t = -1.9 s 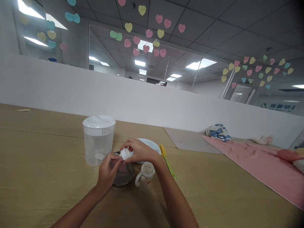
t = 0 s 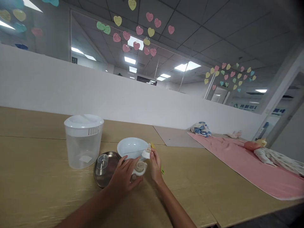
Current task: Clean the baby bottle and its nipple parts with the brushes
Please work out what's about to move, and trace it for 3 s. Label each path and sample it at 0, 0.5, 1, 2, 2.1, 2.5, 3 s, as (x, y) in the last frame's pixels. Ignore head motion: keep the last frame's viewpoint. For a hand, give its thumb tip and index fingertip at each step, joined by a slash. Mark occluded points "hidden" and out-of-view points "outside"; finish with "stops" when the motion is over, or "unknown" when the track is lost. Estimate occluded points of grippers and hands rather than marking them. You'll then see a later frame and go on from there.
white bottle collar with nipple: (147, 153) (144, 159) (148, 155) (138, 160) stops
left hand: (141, 176)/(141, 159) (136, 174)/(135, 156) (137, 174)/(136, 157) (137, 173)/(135, 155) stops
right hand: (152, 151)/(148, 150) (146, 164)/(147, 155) (147, 159)/(152, 154) (140, 164)/(138, 156) (140, 163)/(139, 156) (141, 159)/(138, 156) (144, 156)/(139, 156)

